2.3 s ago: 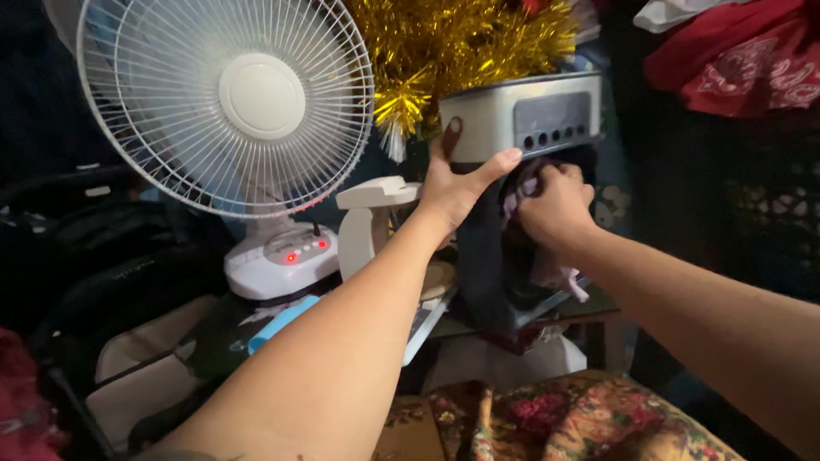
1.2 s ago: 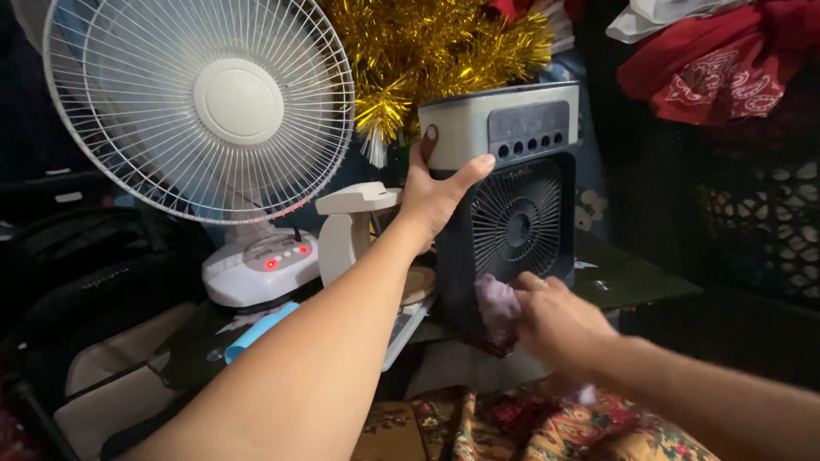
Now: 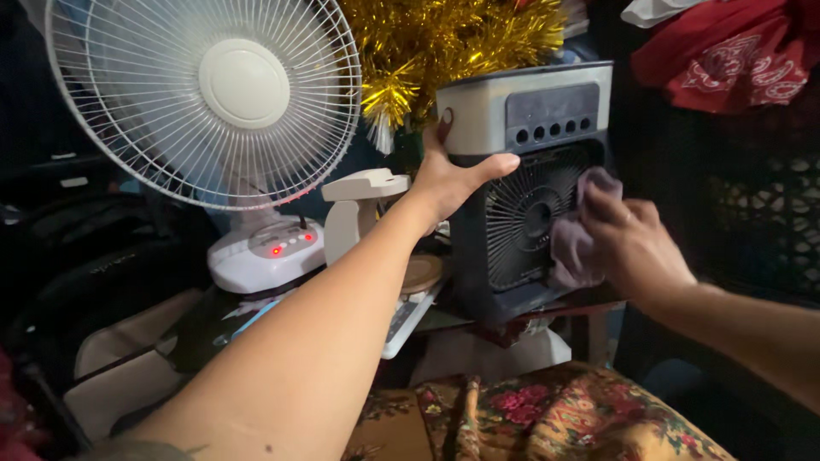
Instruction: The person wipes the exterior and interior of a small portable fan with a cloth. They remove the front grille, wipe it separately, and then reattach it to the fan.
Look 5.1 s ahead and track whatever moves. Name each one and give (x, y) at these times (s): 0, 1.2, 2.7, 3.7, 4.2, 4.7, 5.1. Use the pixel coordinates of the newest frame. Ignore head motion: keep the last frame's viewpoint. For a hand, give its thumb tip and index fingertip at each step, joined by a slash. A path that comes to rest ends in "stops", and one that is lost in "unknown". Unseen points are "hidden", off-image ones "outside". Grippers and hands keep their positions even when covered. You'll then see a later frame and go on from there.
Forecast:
small navy and white portable fan: (528, 192) (523, 194) (541, 185) (531, 191) (526, 186) (588, 179) (589, 185)
light purple cloth: (577, 237) (546, 235) (503, 248) (494, 336) (519, 289) (627, 278) (665, 262)
left hand: (512, 163)/(440, 118) (506, 168)/(441, 128) (512, 165)/(451, 129) (487, 160)/(443, 133) (559, 149)/(438, 138) (652, 153)/(584, 138) (552, 196)/(527, 122)
right hand: (592, 259)/(572, 217) (559, 235)/(545, 213) (509, 287)/(508, 218) (516, 321)/(483, 293) (536, 269)/(536, 236) (570, 244)/(676, 177) (646, 221)/(658, 172)

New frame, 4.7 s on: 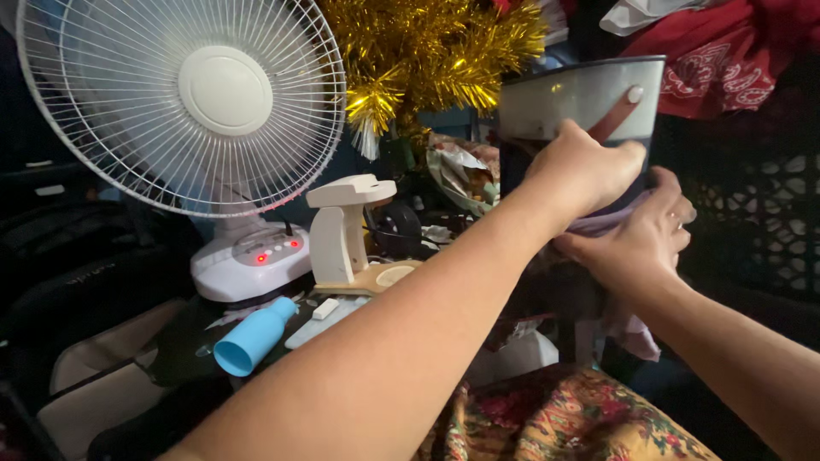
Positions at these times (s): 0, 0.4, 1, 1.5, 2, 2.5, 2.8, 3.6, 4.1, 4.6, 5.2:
small navy and white portable fan: (577, 179) (577, 185) (547, 186) (548, 182) (550, 181) (544, 182) (538, 188) (530, 185) (527, 183) stops
light purple cloth: (615, 275) (651, 260) (641, 240) (537, 257) (506, 301) (594, 274) (543, 290) (600, 248) (589, 260) (593, 256) (618, 290)
left hand: (637, 153)/(572, 139) (542, 196)/(517, 124) (517, 165)/(468, 139) (513, 167)/(473, 137) (512, 166)/(467, 133) (511, 168)/(496, 157) (514, 169)/(460, 138) (517, 180)/(461, 134) (512, 181)/(491, 153) (509, 187)/(481, 161) (503, 171)/(439, 141)
right hand: (560, 243)/(661, 176) (632, 220)/(644, 172) (650, 201)/(678, 193) (538, 309)/(539, 238) (503, 348)/(498, 283) (575, 308)/(585, 261) (526, 328)/(531, 303) (620, 310)/(589, 259) (605, 286)/(591, 239) (575, 316)/(590, 238) (613, 253)/(604, 242)

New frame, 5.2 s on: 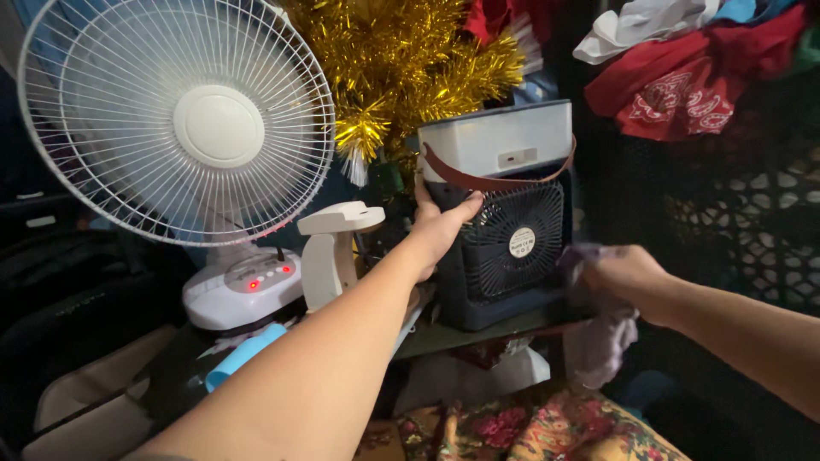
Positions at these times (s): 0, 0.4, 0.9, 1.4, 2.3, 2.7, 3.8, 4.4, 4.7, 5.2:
light purple cloth: (596, 307) (575, 252) (581, 306) (572, 307) (467, 319) (460, 300) (480, 352) (536, 317) (506, 331) (544, 330)
left hand: (480, 198)/(420, 169) (478, 201)/(430, 168) (477, 203)/(427, 175) (479, 199)/(437, 172) (442, 177)/(439, 167) (436, 179)/(431, 176) (442, 177)/(434, 172) (445, 176)/(418, 176) stops
right hand: (589, 271)/(581, 261) (579, 304)/(572, 228) (562, 306)/(553, 288) (570, 302)/(580, 275) (453, 268)/(461, 275) (447, 293)/(437, 252) (479, 357)/(455, 288) (530, 327)/(514, 294) (494, 327)/(489, 303) (526, 325)/(515, 289)

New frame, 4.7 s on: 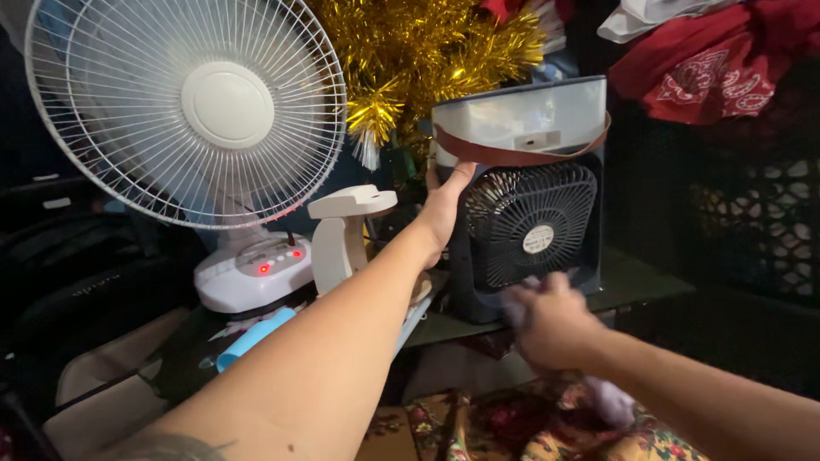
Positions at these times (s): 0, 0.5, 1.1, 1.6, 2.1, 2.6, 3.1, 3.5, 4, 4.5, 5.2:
light purple cloth: (525, 320) (565, 321) (603, 303) (616, 335) (590, 337) (592, 330) (589, 340) (521, 356) (486, 335) (575, 182) (528, 208)
left hand: (468, 158)/(435, 159) (469, 157)/(435, 154) (471, 157)/(440, 145) (471, 157)/(438, 146) (476, 156)/(432, 147) (473, 159)/(438, 149) (474, 156)/(431, 151) (476, 158)/(429, 154) (457, 154)/(436, 152) (446, 151)/(446, 152) (454, 155)/(447, 147)
right hand: (513, 315)/(508, 291) (547, 315)/(536, 277) (596, 314)/(583, 258) (593, 301)/(582, 253) (571, 307)/(547, 268) (592, 310)/(574, 249) (582, 308)/(560, 271) (504, 301)/(503, 295) (489, 278)/(474, 270) (599, 92)/(599, 85) (527, 187)/(525, 139)

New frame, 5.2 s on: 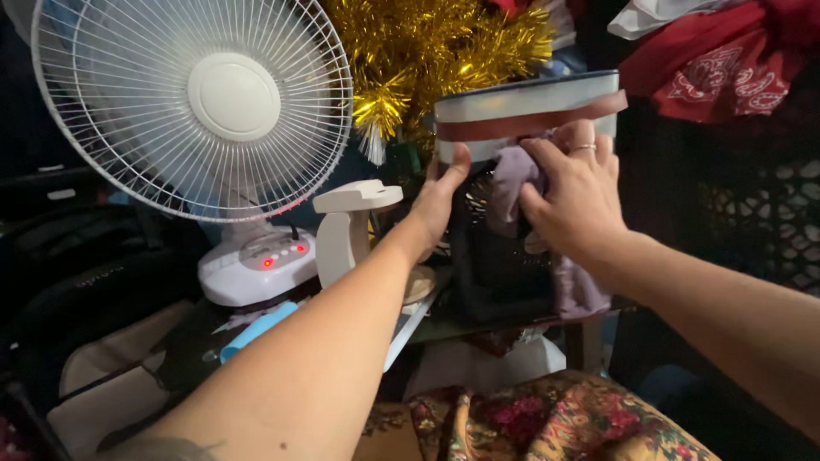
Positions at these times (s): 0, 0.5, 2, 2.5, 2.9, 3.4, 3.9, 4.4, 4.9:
light purple cloth: (532, 205) (580, 223) (568, 214) (542, 245) (569, 190) (563, 286) (578, 319) (586, 285) (602, 256)
left hand: (458, 150)/(449, 141) (499, 131)/(428, 69) (487, 83)/(455, 85) (479, 81)/(441, 85) (530, 136)/(446, 89) (512, 180)/(545, 191) (539, 183)/(541, 212) (578, 239)/(572, 268) (520, 127)/(510, 126)
right hand: (531, 184)/(530, 135) (566, 163)/(557, 133) (547, 184)/(569, 136) (552, 198)/(535, 169) (547, 82)/(543, 75) (568, 167)/(561, 184) (559, 258)/(563, 276) (612, 229)/(584, 247) (599, 227)/(594, 222)

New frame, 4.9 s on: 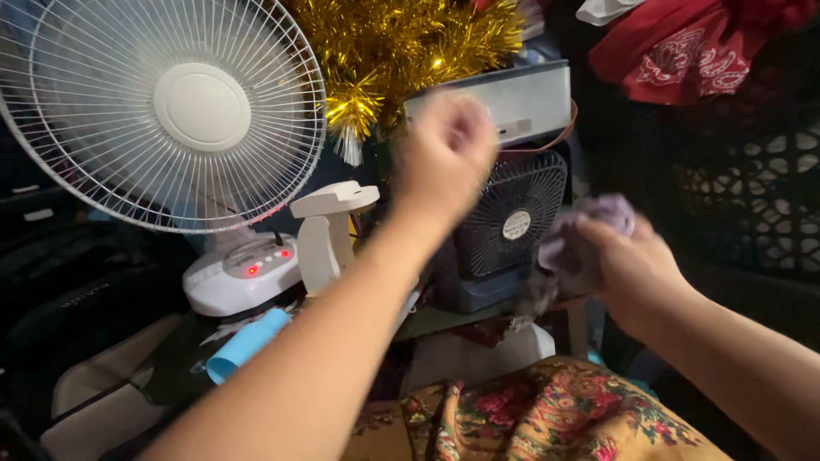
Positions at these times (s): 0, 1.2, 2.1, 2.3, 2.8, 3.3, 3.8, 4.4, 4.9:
small navy and white portable fan: (500, 188) (503, 184) (492, 188) (498, 191) (559, 179) (552, 179) (504, 190) stops
light purple cloth: (577, 243) (596, 169) (542, 217) (532, 199) (630, 235) (663, 208) (604, 197) (495, 291) (505, 270)
left hand: (487, 122)/(478, 121) (461, 127)/(448, 122) (484, 127)/(412, 126) (522, 115)/(426, 131) (512, 106)/(481, 125) (496, 155)/(480, 157) (470, 156)/(442, 149) (464, 162)/(441, 156) (469, 160)/(452, 158)
right hand: (571, 215)/(567, 210) (561, 205)/(584, 150) (514, 227)/(536, 184) (473, 225)/(532, 164) (571, 203)/(593, 172) (629, 188)/(628, 182) (575, 179)/(587, 178) (485, 322)/(467, 293) (484, 296)/(463, 271)

